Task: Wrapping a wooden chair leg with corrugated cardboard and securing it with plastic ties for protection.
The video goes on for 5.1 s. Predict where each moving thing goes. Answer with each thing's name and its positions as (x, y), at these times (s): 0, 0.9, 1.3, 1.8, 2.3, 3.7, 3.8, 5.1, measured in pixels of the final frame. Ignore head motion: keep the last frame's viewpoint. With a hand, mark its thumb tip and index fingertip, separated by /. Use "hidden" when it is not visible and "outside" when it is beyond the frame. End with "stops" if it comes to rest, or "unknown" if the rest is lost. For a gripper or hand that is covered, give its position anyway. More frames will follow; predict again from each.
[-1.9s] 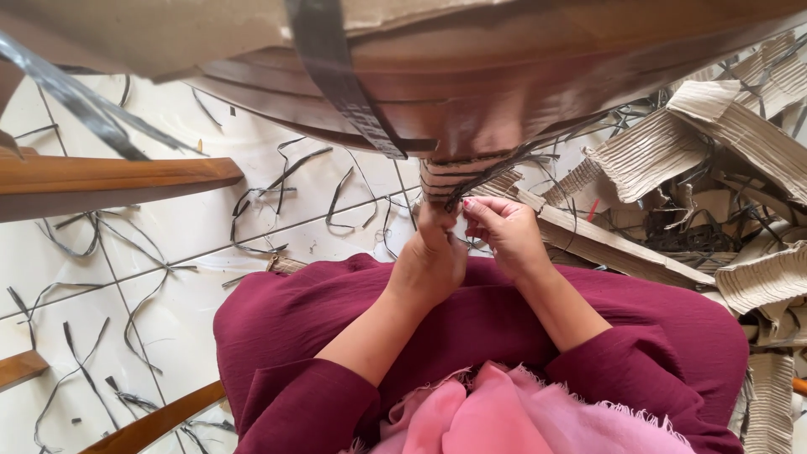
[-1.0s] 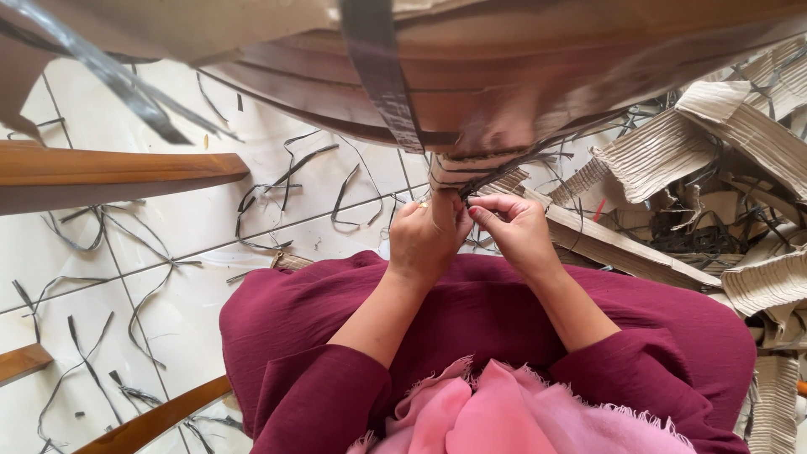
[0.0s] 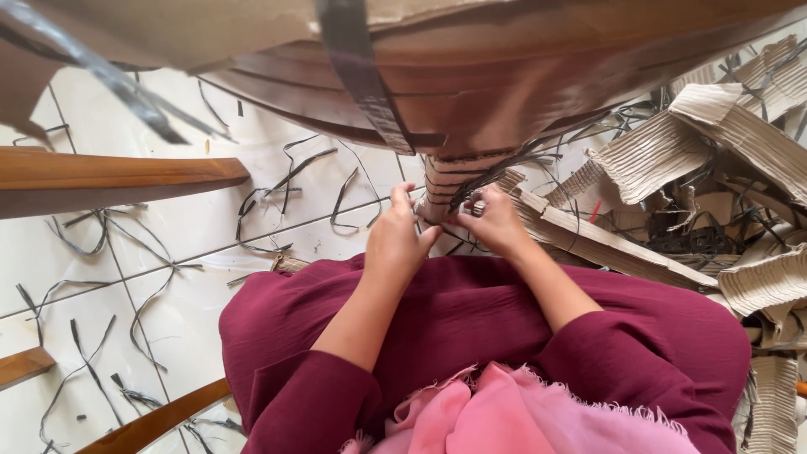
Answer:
bent corrugated cardboard strip: (765, 280) (765, 280) (765, 280) (765, 280) (765, 280) (765, 280) (765, 280) (803, 323)
black plastic tie: (459, 212) (437, 203) (434, 197) (443, 198) (477, 175) stops
left hand: (435, 234)/(410, 191) (443, 203)/(425, 186) (429, 199)/(424, 178) (421, 195)/(416, 165) (444, 256)/(438, 237) (476, 205)/(427, 161) (469, 231)/(428, 191) (512, 294)/(500, 291)
right hand: (456, 221)/(469, 214) (440, 207)/(453, 211) (437, 205)/(450, 209) (448, 203)/(455, 193) (562, 289)/(561, 257) (545, 218)/(569, 187) (550, 216)/(558, 205) (805, 430)/outside

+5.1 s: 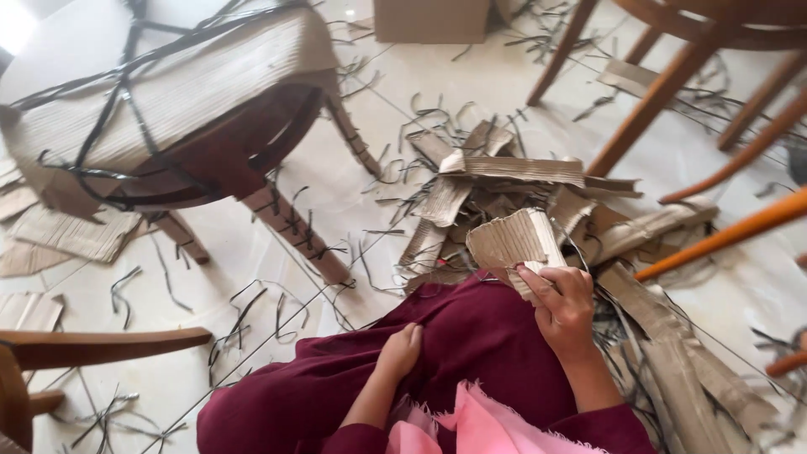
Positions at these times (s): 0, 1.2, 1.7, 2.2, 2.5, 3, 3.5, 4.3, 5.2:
bent corrugated cardboard strip: (514, 242) (560, 265) (560, 265) (560, 265) (560, 265) (560, 265) (560, 265) (560, 265) (535, 246)
left hand: (418, 329)/(418, 335) (457, 302)/(458, 305) (602, 310)/(594, 305) (681, 329)/(672, 323) (613, 320)/(614, 322) (539, 303)/(545, 304) (563, 352)/(565, 352) (579, 339)/(577, 338) (573, 287)/(586, 267)
right hand: (531, 290)/(521, 270) outside outside outside (675, 448)/(660, 412) outside/(755, 396) (799, 437)/(775, 444) (675, 370)/(679, 369) (599, 263)/(616, 257)

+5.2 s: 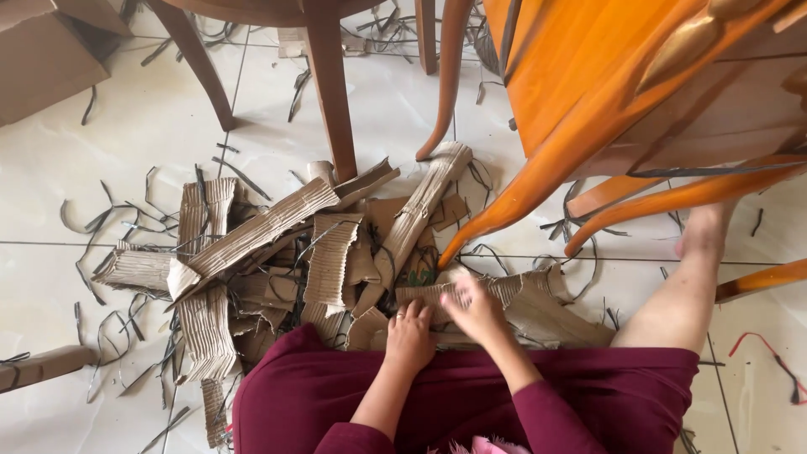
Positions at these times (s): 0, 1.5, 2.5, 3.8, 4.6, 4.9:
bent corrugated cardboard strip: (378, 325) (422, 325) (398, 325) (395, 418) (418, 413) (417, 373)
dark gray plastic tie: hidden hidden hidden (448, 404) (489, 326) (522, 367)
left hand: (432, 336)/(432, 306) (425, 341)/(426, 344) (347, 300)/(348, 280) (386, 415)/(402, 386) (414, 411)/(428, 367) (422, 376)/(366, 304)
right hand: (443, 301)/(453, 284) (432, 268)/(433, 259) (480, 323)/(472, 316) (421, 376)/(415, 371) (493, 348)/(484, 336) (503, 379)/(501, 359)

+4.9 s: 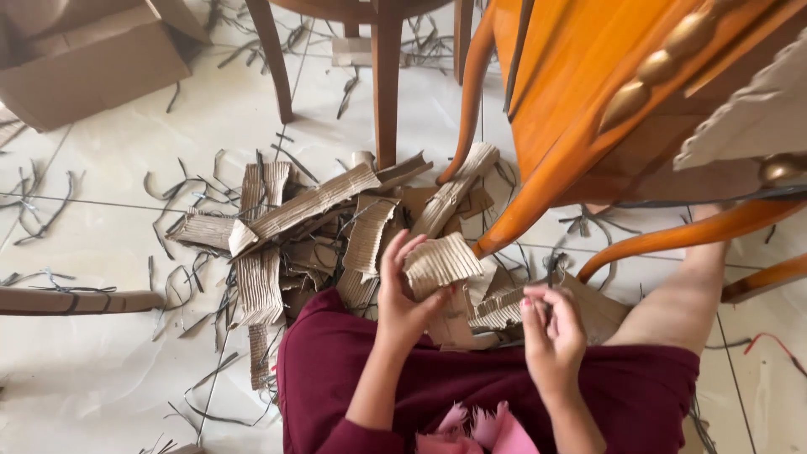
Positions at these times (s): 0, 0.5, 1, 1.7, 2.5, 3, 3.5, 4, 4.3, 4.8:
bent corrugated cardboard strip: (444, 275) (475, 299) (490, 284) (496, 234) (501, 232) (515, 216) (507, 206) (504, 196) (500, 194) (511, 199)
dark gray plastic tie: (540, 296) hidden hidden (526, 218) (506, 227) (515, 230) (540, 235) (520, 218) (527, 218) (517, 224)
left hand: (452, 298)/(408, 235) (476, 367)/(428, 291) (493, 283)/(475, 239) (506, 215)/(483, 213) (495, 207)/(491, 185) (497, 225)/(511, 235) (515, 220)/(510, 224) (517, 227)/(521, 213) (507, 221)/(512, 214) (495, 242)/(505, 224)
right hand: (522, 306)/(521, 290) (464, 357)/(456, 299) (490, 280)/(499, 300) (534, 222)/(540, 220) (498, 222)/(506, 214) (519, 219)/(546, 220) (543, 237)/(556, 230) (511, 251)/(518, 256) (526, 245)/(533, 229) (523, 244)/(528, 230)

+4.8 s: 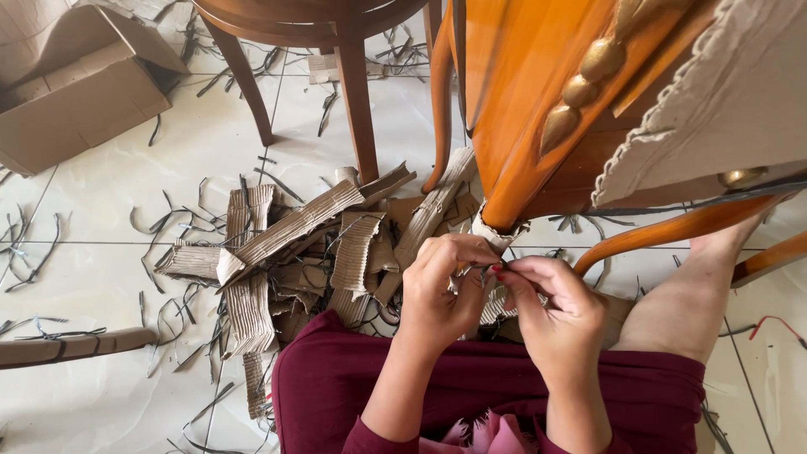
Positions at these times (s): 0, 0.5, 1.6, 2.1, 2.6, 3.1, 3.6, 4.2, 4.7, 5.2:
bent corrugated cardboard strip: (493, 236) (491, 241) (475, 241) (459, 272) (445, 282) (453, 296) (452, 293) (461, 283) (471, 289) (467, 268)
dark gray plastic tie: (499, 262) (507, 260) (490, 266) (476, 264) (468, 269) (475, 280) (483, 284) (483, 282) (497, 276) (496, 273)
left hand: (477, 280)/(488, 265) (501, 269)/(506, 282) (487, 272)/(484, 274) (440, 267)/(437, 273) (421, 279)/(415, 287) (447, 293)/(438, 302) (465, 296)/(455, 296) (462, 295)/(470, 253) (475, 286)/(453, 231) (473, 282)/(404, 245)
right hand: (504, 280)/(510, 268) (505, 264)/(503, 259) (495, 257)/(492, 264) (530, 252)/(512, 260) (519, 257)/(506, 263) (483, 304)/(483, 287) (495, 285)/(495, 286) (484, 292)/(476, 299) (486, 307)/(477, 306) (503, 276)/(502, 283)

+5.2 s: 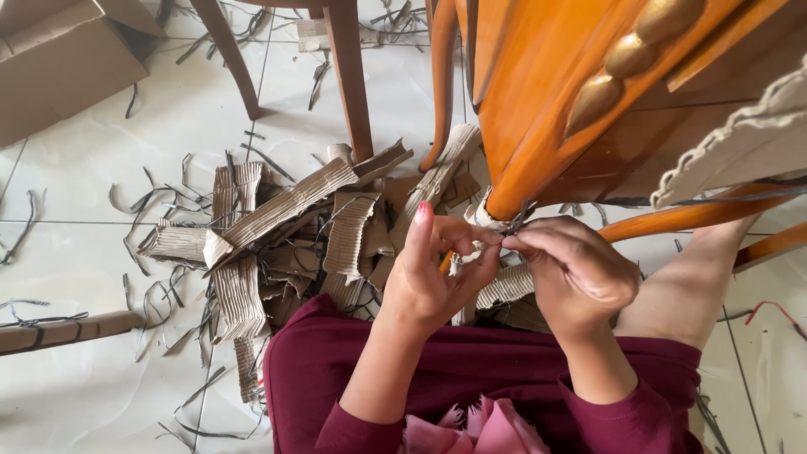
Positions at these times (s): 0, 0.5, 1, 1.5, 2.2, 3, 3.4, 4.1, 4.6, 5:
bent corrugated cardboard strip: (482, 221) (482, 218) (480, 210) (480, 210) (492, 222) (462, 271) stops
dark gray plastic tie: (509, 227) (498, 219) (497, 215) (492, 216) (501, 226) (487, 254) stops
dark gray plastic tie: hidden hidden hidden hidden hidden hidden (384, 315) (389, 316) (391, 331) (407, 350)
left hand: (486, 239)/(416, 198) (481, 240)/(441, 228) (493, 237)/(470, 211) (480, 220)/(461, 214) (478, 241)/(459, 249) (398, 256)/(393, 232) (372, 324)/(385, 315) (384, 327)/(374, 312) (379, 305)/(396, 301) (408, 340)/(408, 325)
right hand: (518, 228)/(518, 235) (505, 229)/(498, 231) (509, 232)/(507, 232) (501, 243)/(502, 235) (512, 226)/(523, 241) (520, 260)/(533, 254) (410, 345)/(401, 336) (393, 321)/(393, 306) (397, 362)/(398, 348) (427, 366)/(428, 358)

